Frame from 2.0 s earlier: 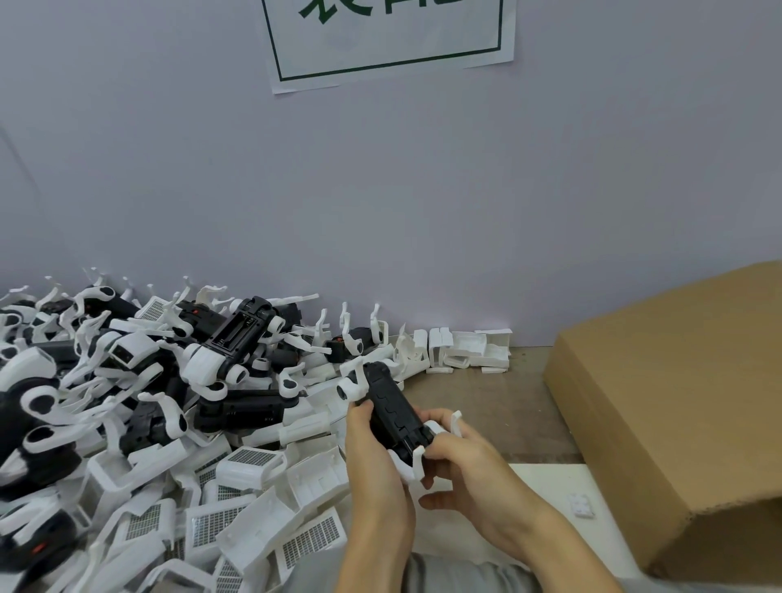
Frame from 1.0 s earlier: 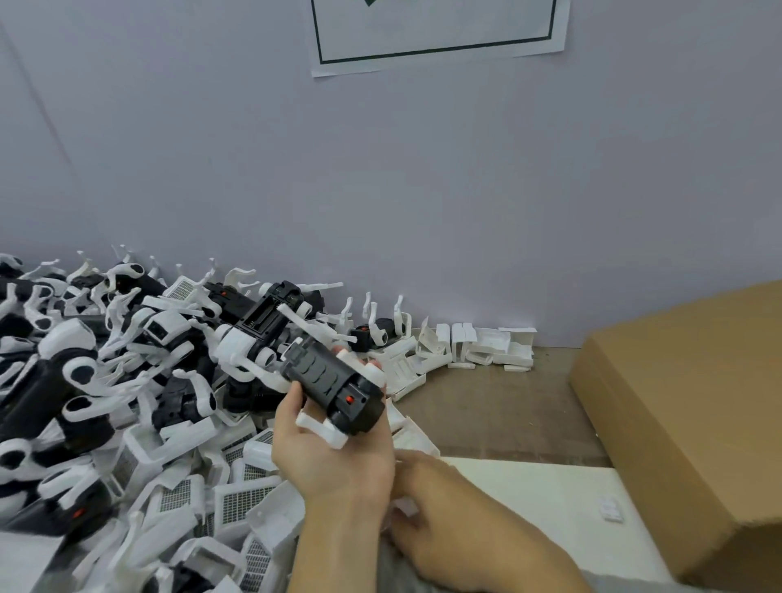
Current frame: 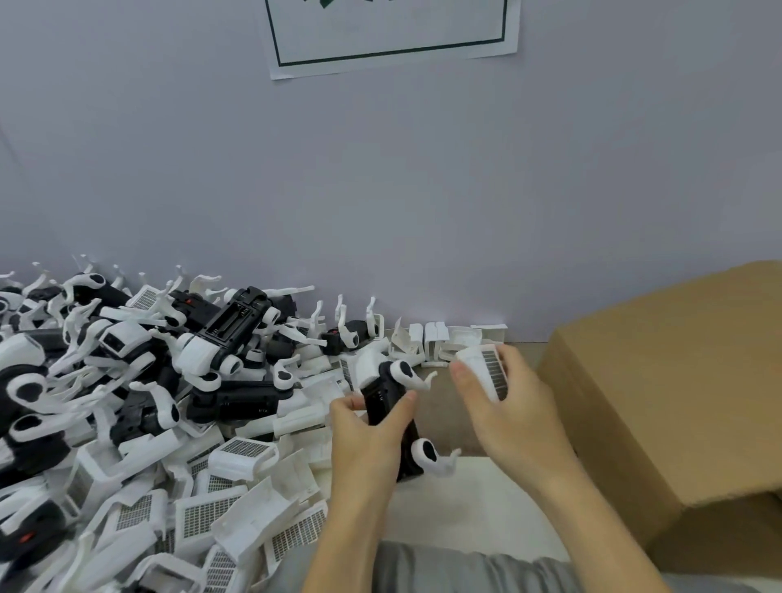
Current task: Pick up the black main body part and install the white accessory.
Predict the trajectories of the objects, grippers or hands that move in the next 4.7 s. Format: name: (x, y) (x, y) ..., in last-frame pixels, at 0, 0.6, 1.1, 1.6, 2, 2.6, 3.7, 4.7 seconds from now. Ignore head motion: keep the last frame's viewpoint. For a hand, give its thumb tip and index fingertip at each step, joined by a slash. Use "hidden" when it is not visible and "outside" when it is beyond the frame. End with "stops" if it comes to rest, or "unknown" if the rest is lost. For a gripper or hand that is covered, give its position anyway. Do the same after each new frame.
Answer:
black robot dog body with white legs: (391, 416) (414, 411) (421, 408) (415, 400) (420, 401) (427, 407) (442, 393) (421, 410)
white cover with grille: (484, 372) (470, 389) (432, 395) (424, 395) (420, 399) (426, 402) (442, 389) (430, 409)
left hand: (411, 390)/(377, 399) (415, 402)/(411, 394) (399, 384)/(405, 386) (407, 382)/(405, 384) (402, 379)/(402, 379) (408, 375)/(415, 389) (405, 377)/(412, 383) (390, 382)/(398, 383)
right hand: (456, 359)/(465, 353) (438, 388)/(453, 362) (409, 397)/(428, 377) (400, 381)/(420, 383) (435, 370)/(414, 379) (433, 366)/(416, 397) (449, 390)/(433, 380) (417, 436)/(440, 398)

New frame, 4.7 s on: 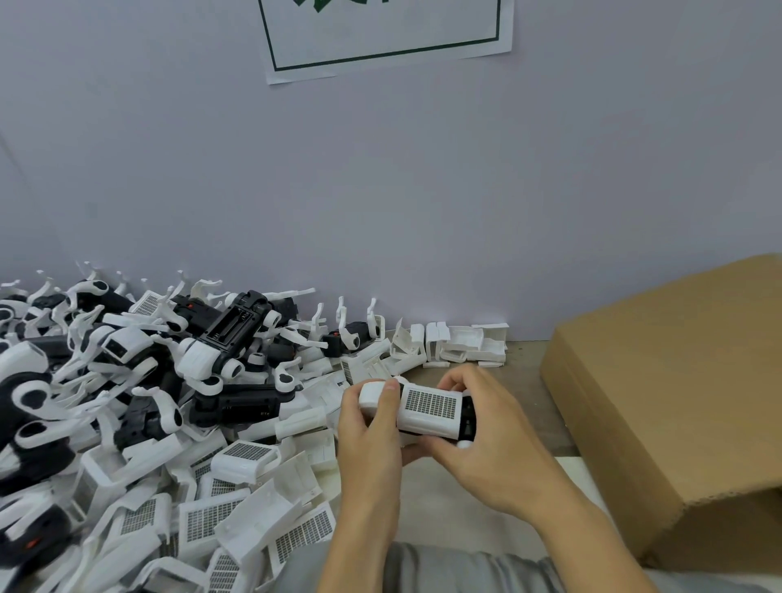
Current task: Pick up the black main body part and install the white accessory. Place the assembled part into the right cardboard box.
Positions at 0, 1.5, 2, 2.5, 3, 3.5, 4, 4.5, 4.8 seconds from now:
black robot dog body with white legs: (422, 411) (423, 415) (670, 265) hidden hidden hidden hidden hidden hidden
black robot dog body with white legs: (346, 339) (346, 339) (346, 339) (346, 339) (342, 337) (389, 311) (389, 385) (419, 401) (429, 399)
left hand: (390, 383)/(398, 384) (371, 368)/(401, 385) (365, 384)/(394, 387) (384, 393)/(405, 393) (396, 413)/(416, 408) (391, 407)/(417, 409) (364, 370)/(410, 372) (417, 376)/(427, 376) (427, 381)/(438, 380)
right hand: (417, 437)/(440, 398) (424, 431)/(407, 382) (670, 273)/(653, 264) (627, 286)/(612, 275) (329, 336)/(348, 318) (439, 296)/(418, 315) (439, 397)/(404, 411) (404, 450)/(414, 391) (412, 453)/(409, 416)

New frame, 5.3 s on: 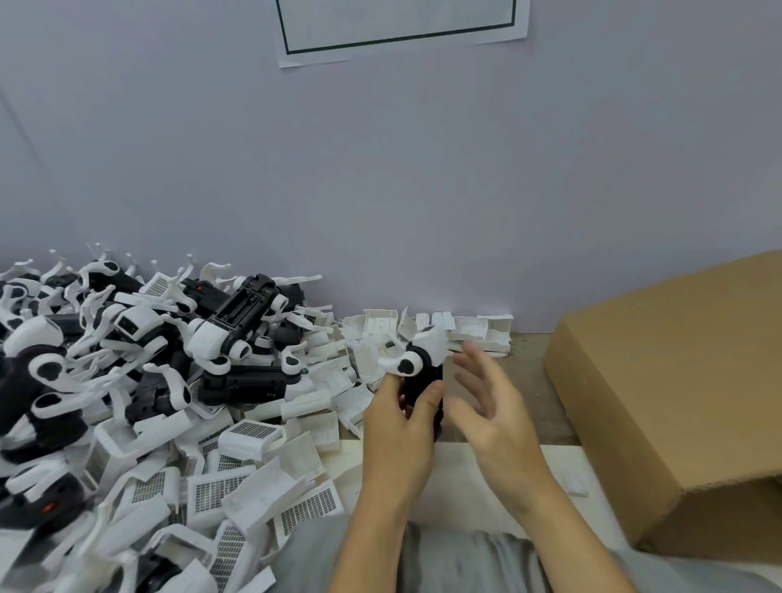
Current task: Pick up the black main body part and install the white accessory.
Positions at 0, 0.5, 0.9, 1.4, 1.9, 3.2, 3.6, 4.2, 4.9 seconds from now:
black robot dog body with white legs: (422, 385) (472, 396) (413, 389) (389, 392) (395, 382) (419, 386) (421, 384) (356, 395) (373, 391)
white cover with grille: hidden hidden hidden (438, 448) (438, 448) (438, 448) (438, 448) (438, 448) (457, 453)
left hand: (434, 384)/(437, 372) (476, 415)/(489, 390) (390, 375)/(415, 375) (406, 359)/(399, 375) (369, 364)/(399, 352) (406, 368)/(429, 369) (406, 367)/(430, 369) (343, 369)/(360, 362) (368, 358)/(379, 360)
right hand: (439, 399)/(455, 340) (457, 368)/(464, 377) (486, 362)/(477, 355) (470, 396)/(455, 382) (434, 397)/(394, 392) (408, 430)/(389, 396) (424, 450)/(388, 406) (449, 407)/(455, 388) (461, 434)/(465, 422)

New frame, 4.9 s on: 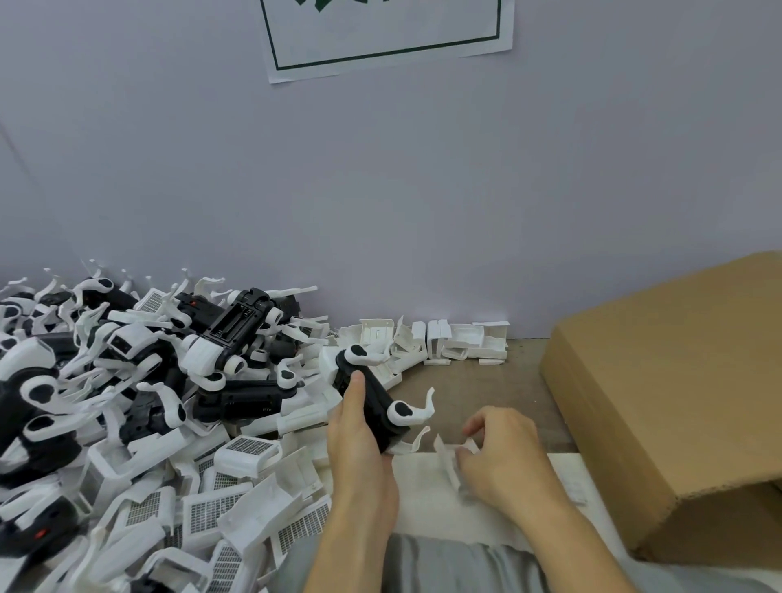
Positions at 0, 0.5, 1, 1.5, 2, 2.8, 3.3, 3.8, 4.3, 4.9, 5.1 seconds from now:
black robot dog body with white legs: (369, 403) (369, 400) (434, 412) (427, 397) (421, 406) (426, 405) (440, 408) (427, 400) (418, 389) (452, 394) (447, 401)
white cover with grille: (455, 463) (476, 440) (497, 393) (439, 398) (434, 402) (431, 406) (440, 410) (428, 396) (420, 384) (465, 379) (459, 383)
left hand: (364, 370)/(375, 371) (389, 376)/(376, 388) (431, 392)/(445, 391) (419, 373)/(450, 372) (428, 384)/(425, 382) (420, 385)/(431, 374) (424, 383)/(448, 382) (426, 385)/(442, 384) (424, 381)/(429, 380) (396, 370)/(397, 360) (398, 372)/(407, 362)
right hand: (458, 444)/(462, 432) (491, 418)/(497, 426) (508, 397)/(493, 382) (417, 402)/(431, 354) (417, 403)/(424, 378) (439, 387)/(430, 375) (442, 377)/(435, 393) (440, 389)/(423, 392) (431, 384)/(432, 377) (473, 397)/(456, 408) (462, 399)/(457, 416)

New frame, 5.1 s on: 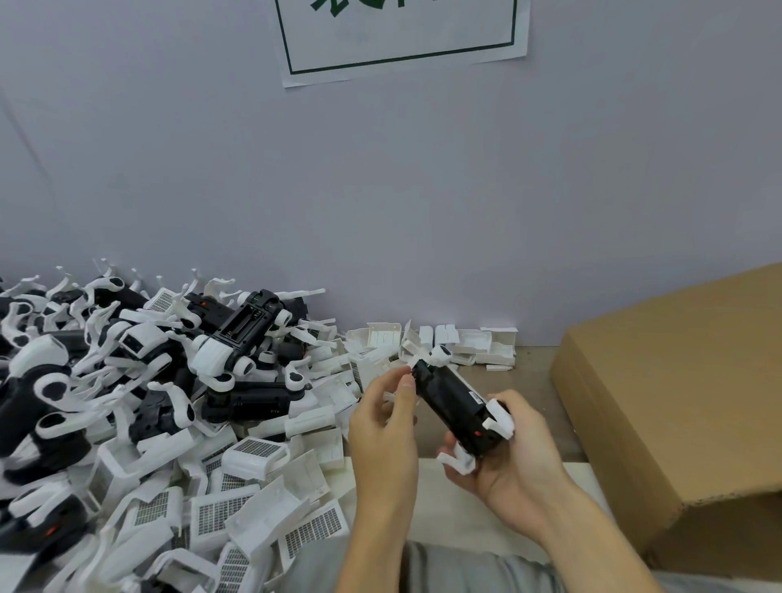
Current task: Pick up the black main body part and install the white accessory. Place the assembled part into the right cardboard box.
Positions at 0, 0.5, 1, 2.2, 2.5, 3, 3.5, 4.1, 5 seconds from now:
black robot dog body with white legs: (457, 407) (438, 395) (429, 400) (526, 367) outside hidden hidden hidden hidden
white cover with grille: (469, 389) (444, 390) (429, 401) (547, 355) hidden hidden hidden hidden hidden
black robot dog body with white legs: (246, 329) (246, 329) (246, 329) (246, 329) (246, 329) (246, 329) (239, 330) (376, 314) (421, 397)
left hand: (407, 376)/(416, 366) (378, 363)/(407, 371) (387, 367)/(406, 368) (431, 438)/(437, 416) (439, 448)/(454, 456) (445, 440)/(434, 435) (280, 319)/(228, 305) (386, 332)/(378, 299) (401, 386)/(381, 347)
right hand: (471, 405)/(467, 423) (448, 426)/(443, 381) (464, 431)/(430, 383) (536, 379)/(513, 382) outside/(769, 223) (465, 416)/(444, 405) (466, 432)/(444, 432) (464, 412)/(447, 401) (436, 429)/(435, 397)

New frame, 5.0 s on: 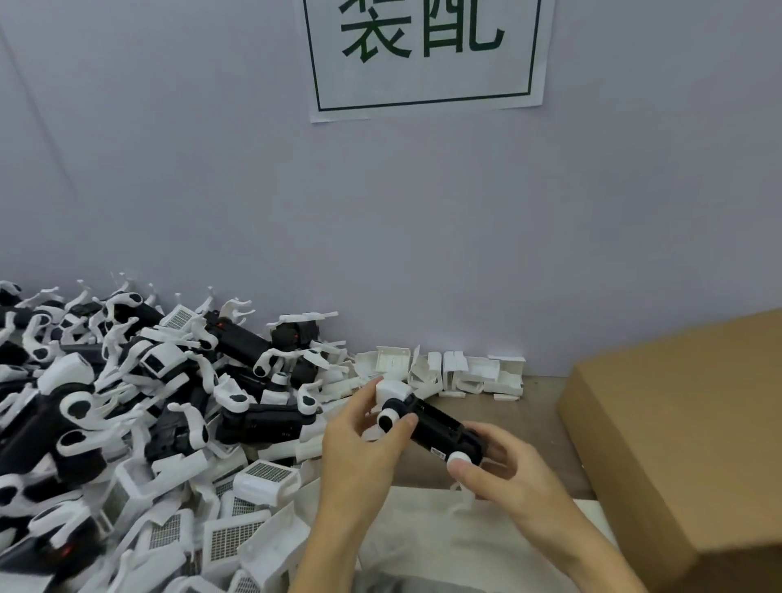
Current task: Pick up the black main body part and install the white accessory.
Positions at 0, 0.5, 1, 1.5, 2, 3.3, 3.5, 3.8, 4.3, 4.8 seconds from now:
black robot dog body with white legs: (434, 428) (435, 412) (449, 418) (469, 435) (457, 415) (420, 413) stops
left hand: (415, 416)/(396, 376) (416, 393)/(444, 405) (459, 414)/(462, 402) (465, 466)/(469, 431) (448, 423)/(459, 403) (398, 397)/(420, 391) stops
right hand: (451, 463)/(448, 429) (434, 455)/(451, 426) (434, 466)/(431, 439) (450, 431)/(477, 386) (489, 403)/(491, 379) (438, 458)/(418, 430) (437, 457)/(421, 428) (433, 446)/(421, 426) stops

